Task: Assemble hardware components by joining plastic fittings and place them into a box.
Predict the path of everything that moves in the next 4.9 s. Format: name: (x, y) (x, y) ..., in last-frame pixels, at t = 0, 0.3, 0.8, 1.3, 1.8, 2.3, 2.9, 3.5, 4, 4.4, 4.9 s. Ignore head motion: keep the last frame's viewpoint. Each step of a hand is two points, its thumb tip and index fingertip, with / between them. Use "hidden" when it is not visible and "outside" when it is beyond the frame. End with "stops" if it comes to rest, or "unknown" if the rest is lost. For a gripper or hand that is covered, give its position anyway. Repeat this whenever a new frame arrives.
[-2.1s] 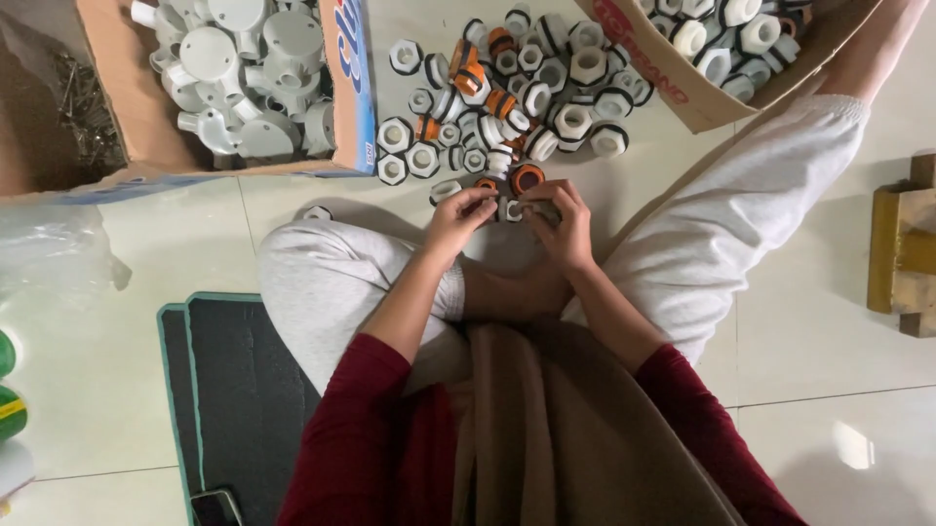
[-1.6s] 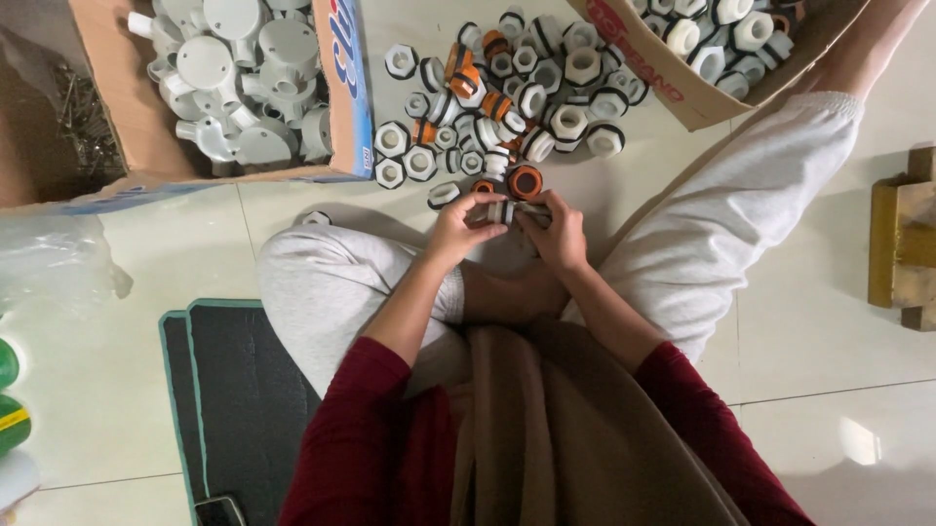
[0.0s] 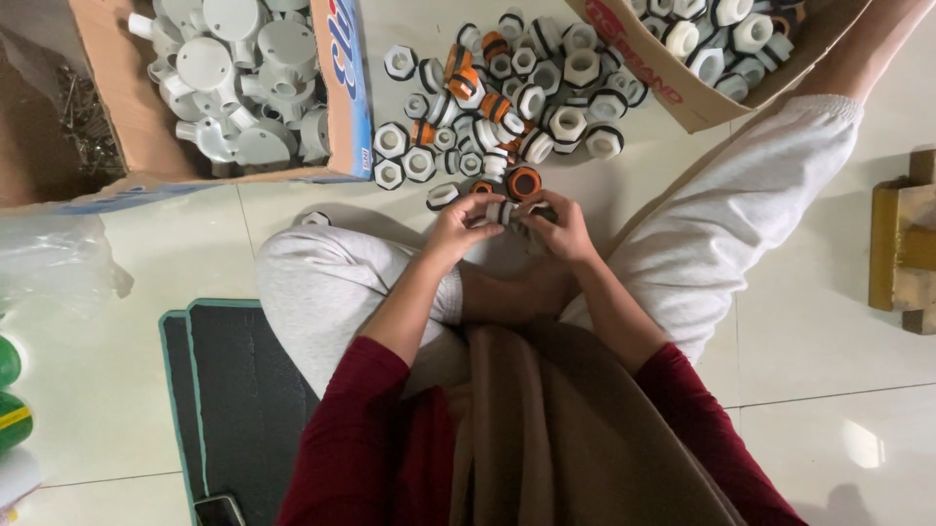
small white fitting with black gasket: (500, 213) (493, 204) (496, 214) (500, 215) (511, 197) (566, 138) hidden hidden hidden hidden hidden
large white fitting with black gasket: (442, 197) (442, 197) (442, 197) (442, 197) (442, 197) (442, 197) (446, 208) (449, 217) (478, 244) (484, 248) (483, 252)
beige cloth rag: (535, 222) (531, 226) (528, 224) (524, 228) (549, 207) (607, 164) (594, 157) (533, 235) (518, 257) stops
left hand: (506, 237)/(500, 199) (500, 224)/(493, 187) (500, 228)/(498, 204) (503, 231)/(500, 200) (511, 208)/(503, 181) (579, 140)/(562, 118) (578, 147)/(580, 101) (465, 241)/(464, 201) (494, 247)/(473, 243) (489, 251)/(484, 241) (479, 234)/(480, 228)
right hand: (522, 217)/(518, 204) (521, 218)/(520, 189) (503, 223)/(513, 200) (510, 218)/(519, 204) (564, 163)/(552, 168) (624, 147)/(634, 140) (602, 164)/(626, 136) (532, 231)/(535, 204) (505, 253)/(504, 223) (515, 238)/(511, 225) (486, 282)/(507, 230)

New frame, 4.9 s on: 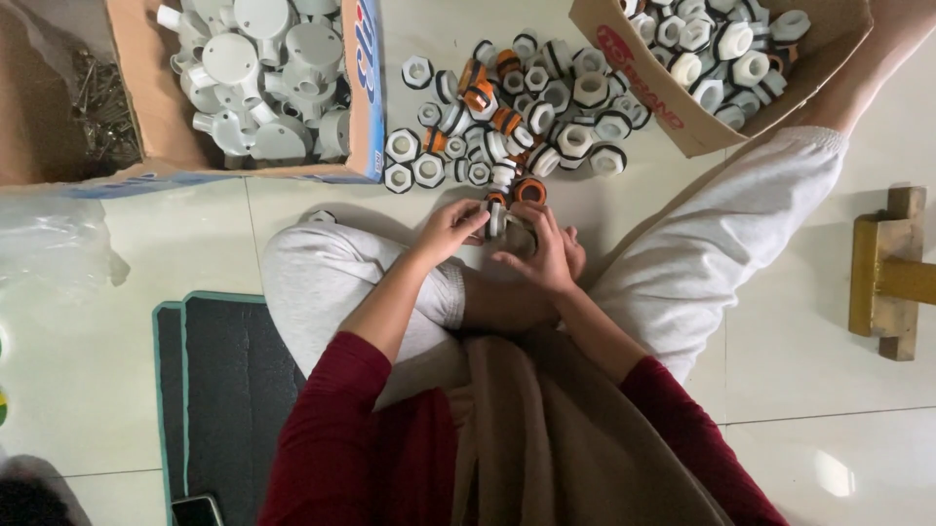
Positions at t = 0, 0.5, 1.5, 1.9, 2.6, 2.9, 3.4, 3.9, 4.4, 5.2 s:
large white fitting with black gasket: (494, 221) (499, 224) (499, 229) (476, 218) (501, 236) (506, 240) (490, 249) (481, 228) (504, 232) (494, 225)
beige cloth rag: (519, 238) (524, 244) (524, 244) (530, 240) (525, 242) (528, 246) (521, 250) (540, 247) (527, 247) (531, 238)
left hand: (487, 213)/(486, 209) (498, 242)/(493, 203) (501, 248)/(495, 207) (480, 239)/(489, 196) (493, 257)/(502, 215) (500, 230)/(498, 241) (492, 222)/(495, 247) (477, 198)/(484, 239) (506, 248)/(500, 218) (502, 243)/(498, 204)
right hand: (491, 259)/(515, 208) (512, 233)/(517, 219) (508, 239)/(517, 221) (520, 236)/(521, 219) (514, 247)/(518, 223) (518, 245)/(523, 223) (507, 258)/(505, 249) (523, 240)/(534, 225) (522, 243)/(520, 227) (515, 240)/(521, 220)

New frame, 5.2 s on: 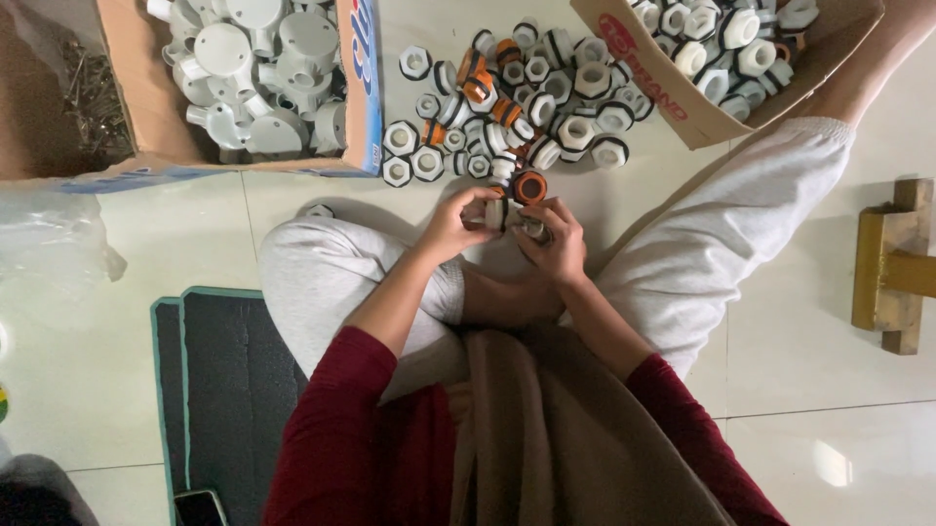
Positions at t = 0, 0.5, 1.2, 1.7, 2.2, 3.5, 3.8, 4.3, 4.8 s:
left hand: (503, 234)/(499, 194) (495, 237)/(500, 203) (493, 227)/(482, 182) (494, 221)/(481, 184) (491, 222)/(499, 197) (493, 226)/(485, 178) (495, 243)/(499, 200) (492, 245)/(501, 204) (494, 243)/(496, 192)

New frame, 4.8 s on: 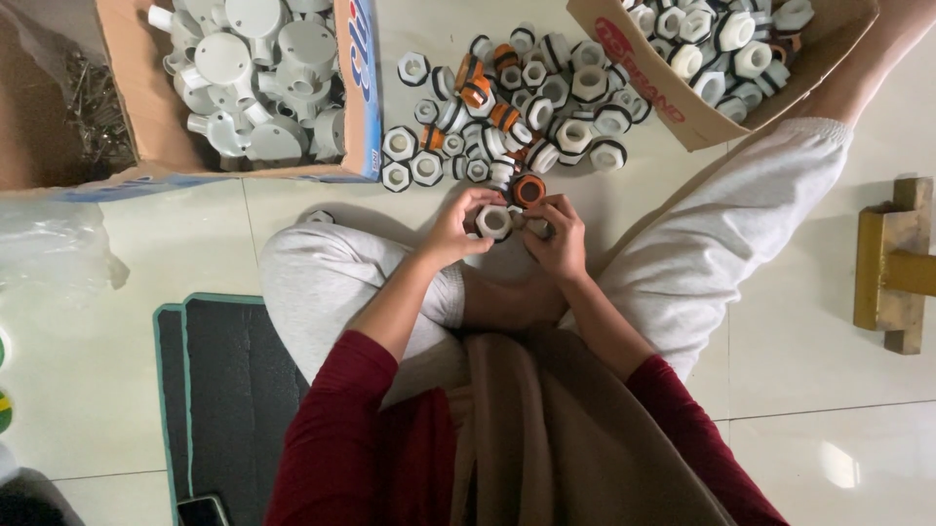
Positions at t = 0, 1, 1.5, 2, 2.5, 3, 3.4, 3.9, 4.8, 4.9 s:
large white fitting with black gasket: (493, 222) (506, 242) (493, 212) (498, 229) (495, 234) (492, 229) (490, 216) (483, 224) (492, 227) (490, 226)
beige cloth rag: (535, 228) (534, 229) (530, 232) (532, 233) (528, 233) (520, 239) (535, 229) (528, 233) stops
left hand: (494, 244)/(495, 194) (497, 257)/(498, 201) (479, 200)/(484, 185) (493, 214)/(505, 203) (494, 220)/(502, 208) (482, 200)/(484, 206) (480, 198)/(481, 196) (492, 211)/(486, 201) (489, 203)/(490, 207) (482, 202)/(484, 205)
right hand: (530, 229)/(526, 214) (524, 224)/(522, 213) (515, 226)/(520, 213) (523, 223)/(528, 208) (512, 227)/(514, 212) (501, 245)/(492, 236) (522, 223)/(526, 208) (511, 230)/(509, 215) (513, 221)/(513, 204) (515, 221)/(514, 205)

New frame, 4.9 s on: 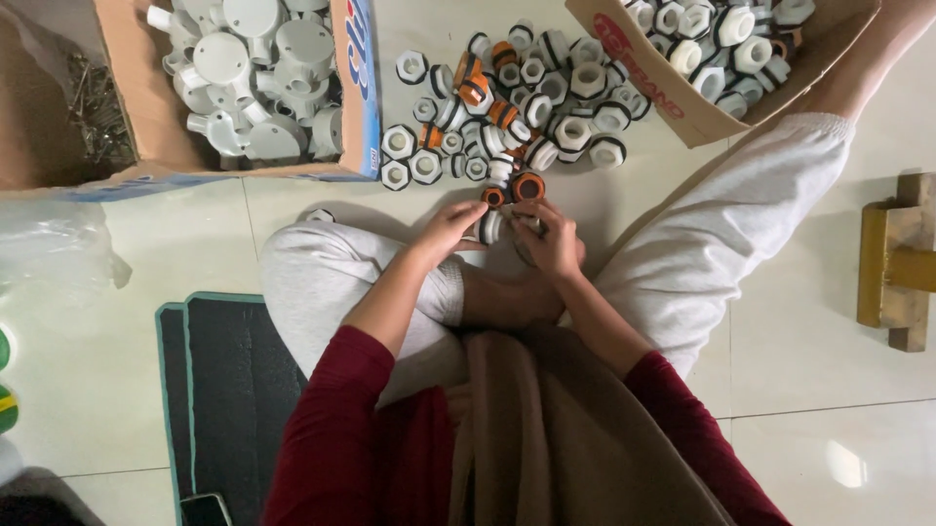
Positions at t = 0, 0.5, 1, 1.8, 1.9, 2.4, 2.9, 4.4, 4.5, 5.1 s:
large white fitting with black gasket: (490, 226) (484, 211) (495, 217) (506, 210) (530, 197) (686, 27) hidden hidden hidden hidden
small orange fitting with black gasket: (493, 196) (493, 196) (493, 196) (493, 196) hidden hidden hidden (503, 205) (514, 210) (519, 221)
beige cloth rag: (526, 232) (531, 230) (522, 234) (559, 206) (581, 209) (603, 195) (603, 188) (546, 227) stops
left hand: (481, 202)/(483, 205) (473, 191)/(479, 190) (496, 234)/(495, 194) (500, 194)/(511, 188) (519, 182)/(529, 179) (688, 54)/(645, 18) (558, 179)/(560, 138) (505, 219)/(500, 189) (511, 223)/(508, 192) (515, 239)/(515, 209)
right hand: (514, 222)/(514, 205) (517, 221)/(518, 207) (506, 233)/(510, 220) (573, 181)/(571, 178) (597, 182)/(590, 181) (636, 182)/(628, 178) (611, 171)/(622, 156) (537, 214)/(547, 211) (526, 210)/(539, 206) (530, 222)/(534, 210)

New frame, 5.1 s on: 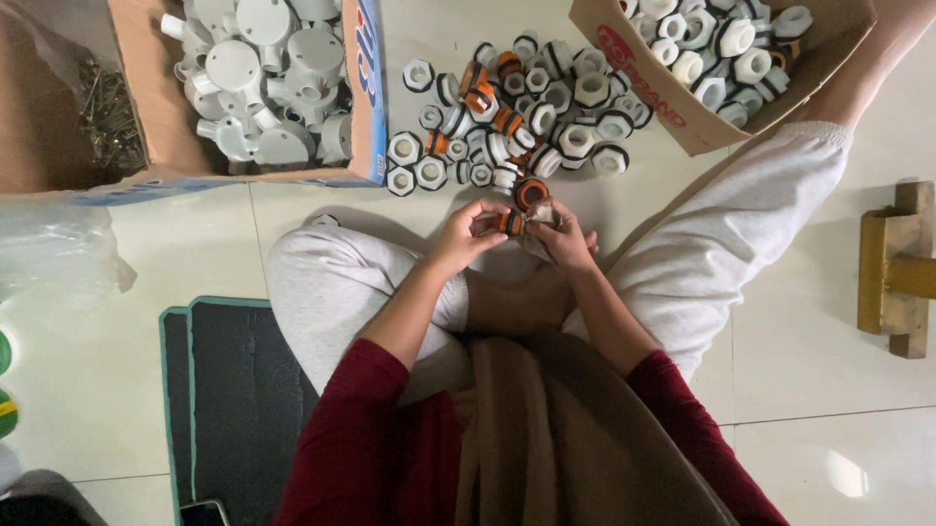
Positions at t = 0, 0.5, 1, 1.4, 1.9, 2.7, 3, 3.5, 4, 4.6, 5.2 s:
left hand: (507, 240)/(507, 211) (505, 239)/(501, 209) (509, 237)/(506, 213) (501, 222)/(492, 226) (505, 244)/(503, 213) (494, 234)/(506, 205) (505, 234)/(501, 205) (508, 224)/(503, 207) (507, 230)/(500, 208) (508, 244)/(504, 215) (499, 228)/(490, 196)

